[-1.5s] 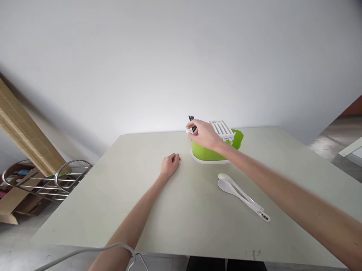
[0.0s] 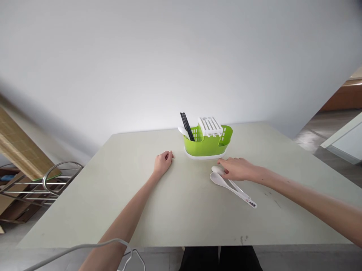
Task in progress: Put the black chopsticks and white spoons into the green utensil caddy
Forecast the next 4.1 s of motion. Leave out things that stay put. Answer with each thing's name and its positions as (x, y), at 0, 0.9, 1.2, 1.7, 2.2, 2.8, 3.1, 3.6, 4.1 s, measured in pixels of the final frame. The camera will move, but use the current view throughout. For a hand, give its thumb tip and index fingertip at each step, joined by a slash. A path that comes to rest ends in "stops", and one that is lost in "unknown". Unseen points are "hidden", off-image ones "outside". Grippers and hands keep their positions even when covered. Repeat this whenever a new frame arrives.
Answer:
white plastic spoon: (231, 183) (224, 156) (204, 136) (188, 127) (183, 133) stops
right hand: (223, 175)/(221, 169) (223, 154)/(225, 157) (205, 130)/(205, 135) (188, 128)/(191, 128) (185, 136)/(187, 135) (186, 138)/(189, 138) (190, 139)/(189, 137) (213, 177)/(211, 170) (218, 182)/(214, 178)

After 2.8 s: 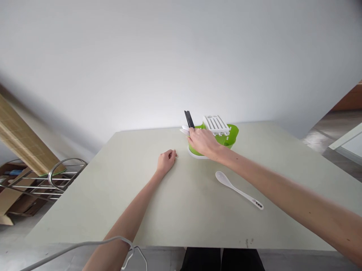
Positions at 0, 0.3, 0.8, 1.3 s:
right hand: (190, 137)/(193, 136) (194, 137)/(193, 136) (218, 177)/(215, 169) (222, 182)/(218, 178)

